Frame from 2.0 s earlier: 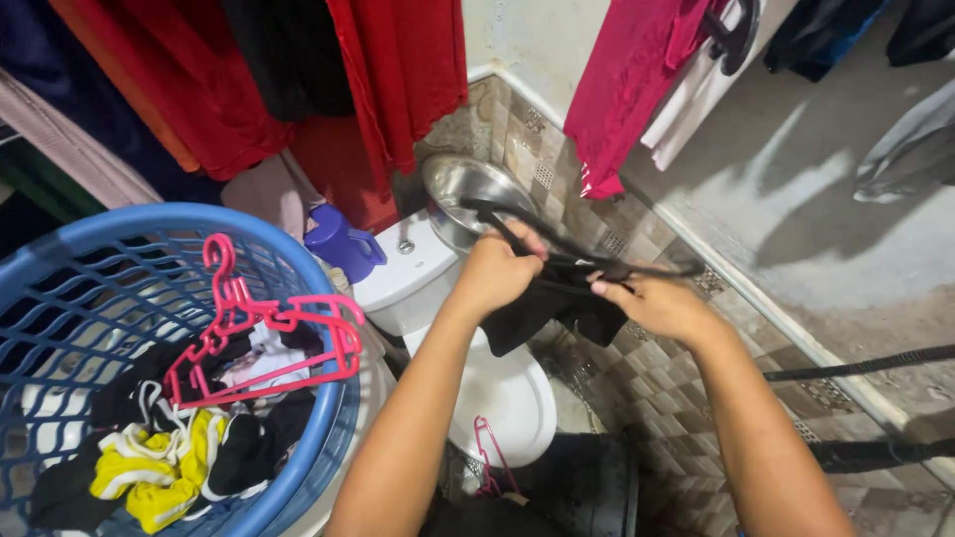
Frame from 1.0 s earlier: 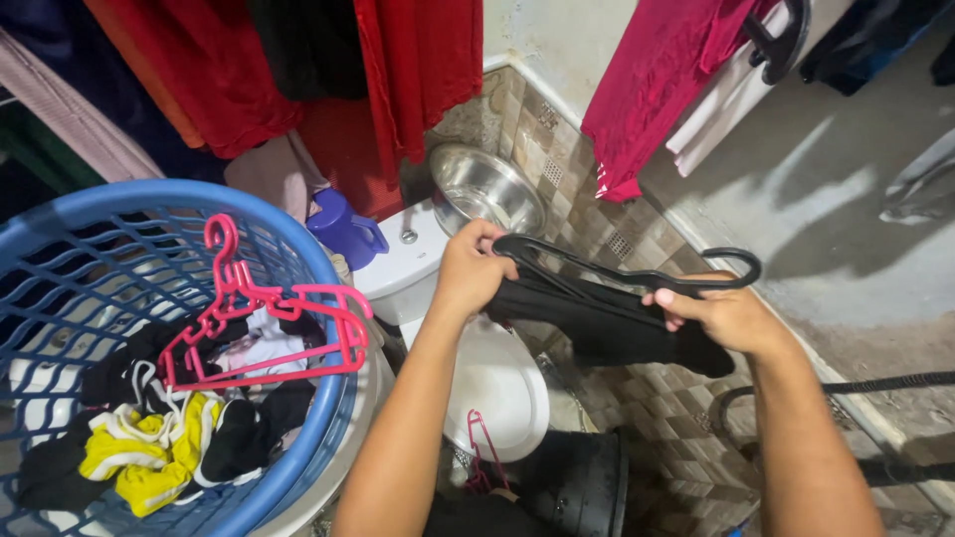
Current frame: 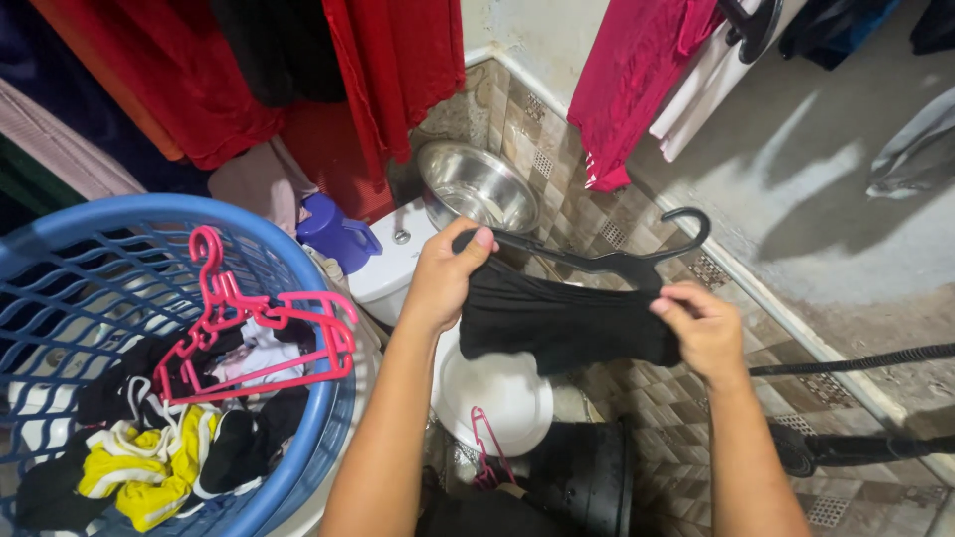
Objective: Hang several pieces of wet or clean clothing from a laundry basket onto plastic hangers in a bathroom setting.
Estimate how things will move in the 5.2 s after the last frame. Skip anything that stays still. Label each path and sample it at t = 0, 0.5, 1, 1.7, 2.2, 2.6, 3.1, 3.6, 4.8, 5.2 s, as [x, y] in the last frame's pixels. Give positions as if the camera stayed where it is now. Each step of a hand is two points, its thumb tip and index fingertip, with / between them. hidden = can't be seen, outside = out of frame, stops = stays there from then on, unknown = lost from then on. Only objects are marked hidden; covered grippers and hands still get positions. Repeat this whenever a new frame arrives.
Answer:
black plastic hanger: [612, 264] [612, 289] [622, 267] [643, 285] [655, 283] [660, 285] [651, 287] [611, 206] outside hidden
plain black garment: [567, 324] [566, 341] [601, 359] [583, 333] [571, 335] [576, 344] [552, 320] [555, 274] outside [644, 109]
left hand: [491, 232]/[495, 244] [537, 253]/[537, 266] [549, 357]/[569, 326] [525, 285]/[512, 297] [504, 280]/[499, 304] [469, 278]/[470, 301] [522, 280]/[520, 271] [471, 189]/[460, 168] [579, 112]/[584, 97] [488, 230]/[489, 220]
right hand: [659, 305]/[663, 295] [640, 288]/[651, 260] [633, 273]/[607, 228] [632, 299]/[585, 260] [635, 317]/[570, 273] [638, 315]/[568, 263] [590, 304]/[581, 279] [668, 311]/[677, 272] outside [519, 143]/[545, 65]

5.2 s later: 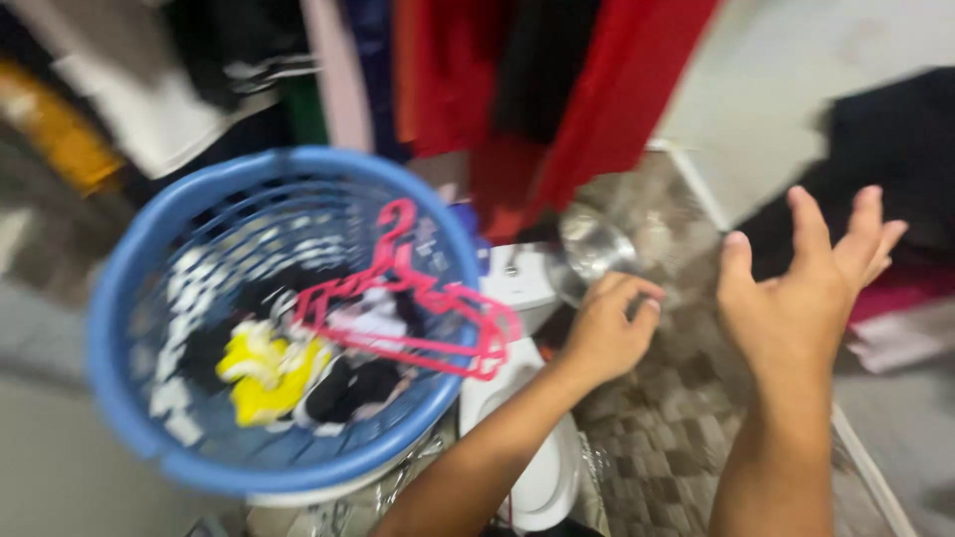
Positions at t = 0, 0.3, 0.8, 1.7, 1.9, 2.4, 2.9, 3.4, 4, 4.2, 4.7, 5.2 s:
pink plastic hanger: [395, 306] [385, 320] [396, 288] [436, 224] [468, 175] [820, 259] [838, 348] [670, 426] [666, 392] [658, 387] [690, 396] [661, 382]
yellow shorts with white trim: [272, 373] [272, 373] [272, 373] [264, 319] [281, 192] [749, 228] [741, 402] [653, 401] [632, 415] [632, 432] [603, 407] [594, 430]
left hand: [653, 304]/[657, 295] [573, 362]/[578, 332] [507, 506]/[511, 480] [243, 257]/[246, 245] [236, 149]/[254, 117] [773, 94]/[781, 105] [731, 405]/[735, 363] [686, 377]/[695, 346] [581, 368]/[583, 372] [615, 402]/[617, 373] [575, 347]/[579, 352] [606, 376]/[619, 366]
right hand: [735, 244]/[798, 190] [441, 318]/[432, 291] [413, 318]/[419, 290] [454, 296]/[434, 255] [483, 280]/[484, 238] [750, 280]/[801, 260] [797, 414]/[823, 367] [712, 431]/[668, 401] [715, 447]/[710, 412] [677, 429]/[683, 404] [671, 420]/[696, 404] [644, 449]/[660, 409]

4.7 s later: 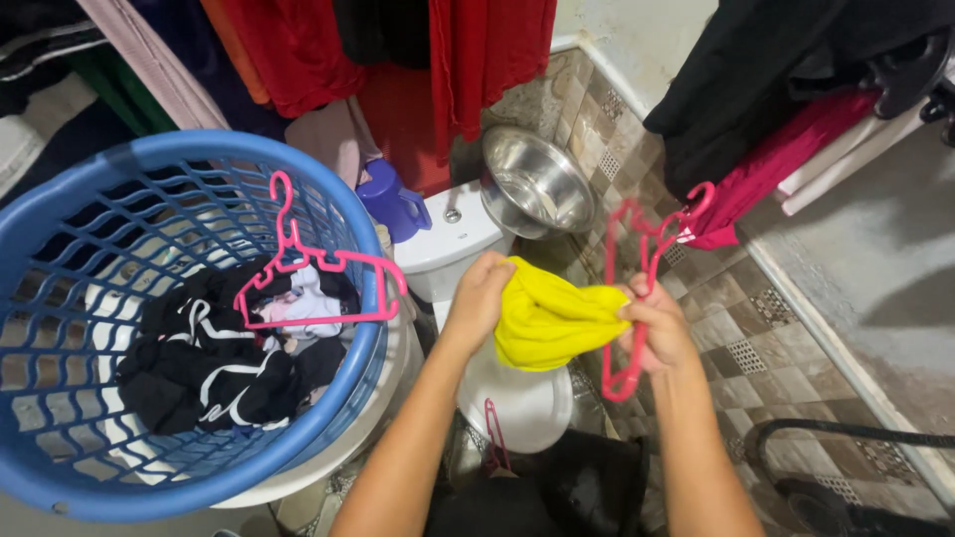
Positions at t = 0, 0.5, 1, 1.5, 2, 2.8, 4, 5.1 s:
pink plastic hanger: [639, 283] [609, 277] [605, 302] [651, 284] [628, 239] [581, 206] [442, 174] [525, 150]
yellow shorts with white trim: [552, 318] [544, 341] [546, 292] [561, 314] [538, 356] [525, 337] [505, 321] [488, 328]
black shorts with white trim: [236, 383] [236, 383] [236, 383] [236, 383] [236, 383] [236, 383] [225, 403] [346, 187]
left hand: [509, 267]/[515, 271] [541, 287]/[554, 273] [530, 249]/[537, 219] [517, 281]/[526, 286] [569, 370]/[560, 357] [548, 292]/[533, 286] [294, 328]/[298, 319] outside
right hand: [618, 311]/[638, 289] [593, 345]/[601, 304] [580, 320]/[600, 320] [644, 295]/[659, 294] [649, 232]/[619, 240] [558, 267]/[544, 279] [481, 199]/[476, 212] [496, 191]/[499, 173]

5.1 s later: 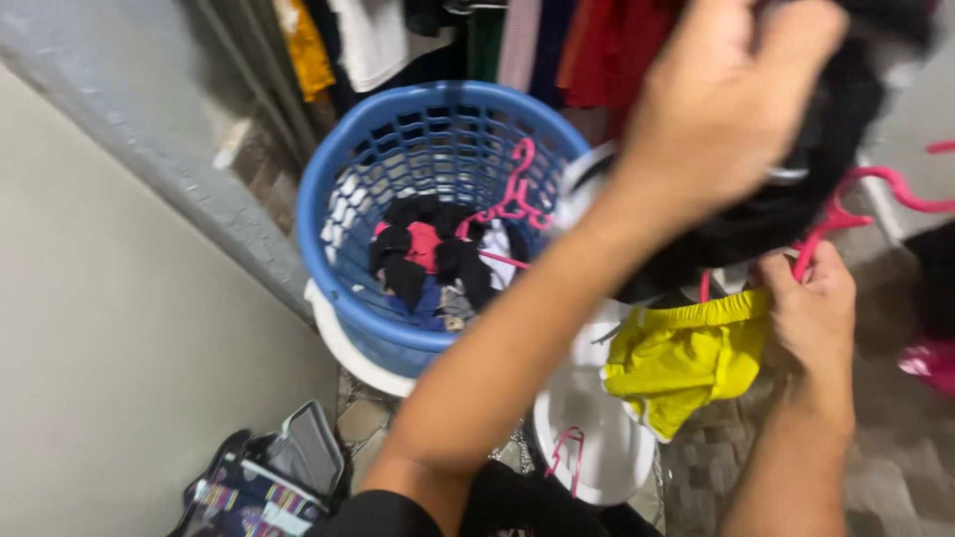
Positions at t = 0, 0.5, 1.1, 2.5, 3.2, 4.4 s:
pink plastic hanger: [821, 224] outside [953, 324] [788, 354] [775, 385] [771, 431]
yellow shorts with white trim: [686, 358] [791, 491] [824, 494] [779, 505] outside outside
black shorts with white trim: [761, 172] [869, 373] [784, 431] [693, 400] [735, 412] [695, 328]
left hand: [819, 6]/[795, 19] [892, 228]/[874, 202] [751, 436]/[763, 412] [694, 358]/[690, 360] [720, 351]/[723, 339] [702, 346]/[720, 295]
right hand: [766, 246]/[773, 233] [925, 406]/[899, 366] [869, 420]/[892, 378] [766, 442]/[766, 418] [770, 456]/[765, 416] [795, 461]/[804, 494]

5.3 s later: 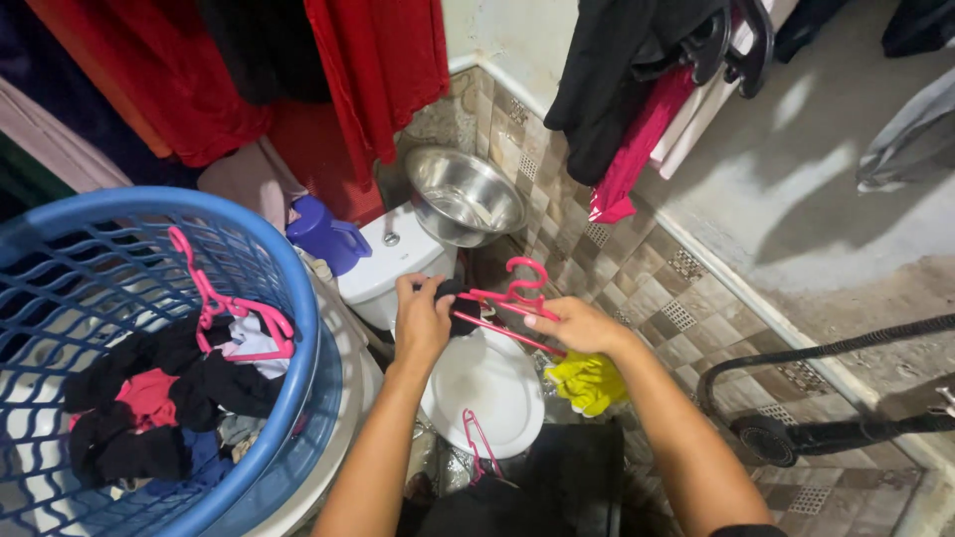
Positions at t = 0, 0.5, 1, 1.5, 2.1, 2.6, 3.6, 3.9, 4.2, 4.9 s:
pink plastic hanger: [510, 313] [497, 289] [508, 289] [506, 294] [493, 328] [514, 325] [515, 328] [503, 338] [488, 324] [492, 314]
yellow shorts with white trim: [586, 382] [565, 348] [573, 359] [560, 374] [582, 366] [582, 368] [584, 371] [576, 377] [543, 347] [557, 312]
black shorts with white trim: [448, 306] [419, 283] [433, 290] [416, 285] [443, 365] [443, 337] [420, 333] [400, 356] [378, 345] [392, 358]
left hand: [450, 295]/[441, 274] [455, 264]/[451, 262] [449, 278]/[442, 260] [467, 317]/[456, 280] [457, 332]/[458, 316] [416, 334]/[411, 317] [470, 346]/[462, 315] [484, 336]/[479, 313] [474, 325]/[463, 321] [476, 317]/[476, 311]
right hand: [528, 323]/[534, 327] [507, 293]/[508, 290] [521, 293]/[520, 290] [518, 296]/[512, 295] [513, 328]/[529, 332] [534, 327]/[555, 337] [538, 330]/[560, 340] [523, 338]/[543, 348] [563, 324]/[553, 309] [498, 318]/[492, 314]

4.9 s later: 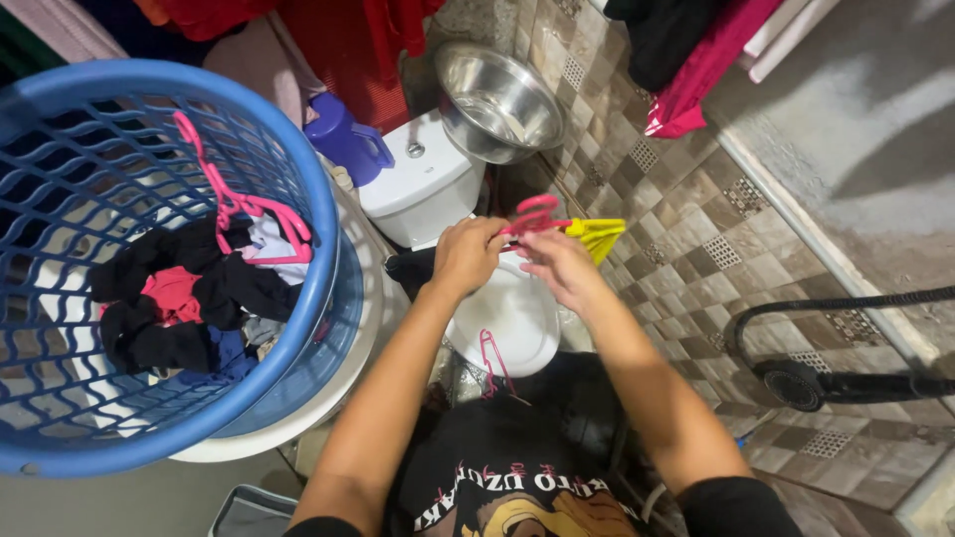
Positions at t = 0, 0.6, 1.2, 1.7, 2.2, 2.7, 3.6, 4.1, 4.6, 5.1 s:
pink plastic hanger: [522, 234] [525, 245] [518, 242] [480, 218] [490, 240] [454, 201] [328, 159] [328, 167] [342, 168] [350, 172]
yellow shorts with white trim: [594, 239] [558, 197] [468, 212] [429, 204] [390, 200] [376, 164] [284, 115] [265, 109] [284, 117] [291, 112]
black shorts with white trim: [413, 270] [505, 323] [540, 328] [503, 314] [526, 335] [496, 332] [369, 300] [364, 309] [377, 314] [381, 312]
coral pink garment: [172, 294] [172, 294] [172, 294] [172, 294] [172, 294] [172, 294] [192, 294] [101, 225] [156, 222] [156, 222]
small black garment: [242, 291] [242, 291] [242, 291] [242, 291] [242, 291] [242, 291] [242, 291] [242, 291] [254, 296] [105, 281]
left hand: [507, 235]/[506, 228] [461, 268]/[453, 245] [434, 282]/[432, 274] [417, 304]/[413, 284] [417, 255]/[413, 222] [411, 333]/[419, 316] [190, 332]/[177, 314] [64, 230]/[50, 209] [221, 303]/[225, 269] [129, 285]/[114, 281]
right hand: [527, 239]/[521, 234] [524, 215]/[519, 211] [499, 223]/[494, 223] [461, 193]/[455, 195] [506, 176]/[462, 205] [482, 204]/[428, 154] [294, 155]/[293, 145] [298, 162]/[292, 139] [316, 170]/[312, 158] [323, 170]/[319, 153]

